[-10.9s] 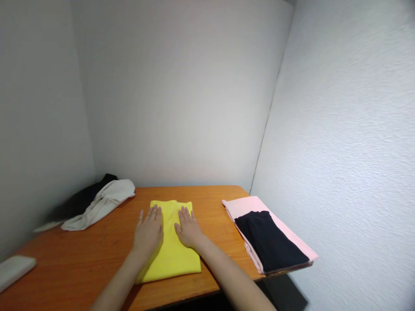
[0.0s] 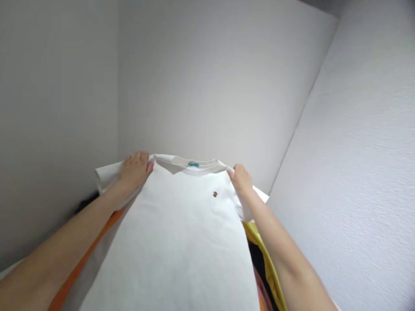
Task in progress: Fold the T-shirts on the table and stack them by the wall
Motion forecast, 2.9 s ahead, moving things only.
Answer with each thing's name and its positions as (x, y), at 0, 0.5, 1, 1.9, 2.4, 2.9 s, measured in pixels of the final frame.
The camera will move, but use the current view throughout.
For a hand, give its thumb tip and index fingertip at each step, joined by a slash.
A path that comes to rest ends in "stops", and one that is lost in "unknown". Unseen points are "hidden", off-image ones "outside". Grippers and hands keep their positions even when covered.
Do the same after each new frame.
white T-shirt: (178, 240) (175, 248) (178, 243) (179, 231) (177, 235) (184, 238)
left hand: (149, 167)/(143, 160) (162, 229)/(160, 218) (168, 213)/(166, 213) (179, 211)/(178, 202) stops
right hand: (230, 173)/(235, 172) (194, 227)/(199, 218) (196, 211)/(200, 212) (185, 208)/(188, 201) (186, 210)/(189, 203) (208, 276)/(209, 256)

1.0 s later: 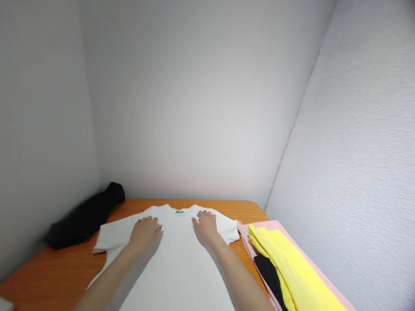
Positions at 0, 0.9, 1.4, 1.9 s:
white T-shirt: (174, 262) (175, 245) (173, 251) (181, 254)
left hand: (161, 227)/(159, 225) (175, 220)/(172, 210) stops
right hand: (194, 220)/(198, 219) (180, 217)/(184, 207) (181, 221)/(185, 211) (213, 301)/(212, 274)

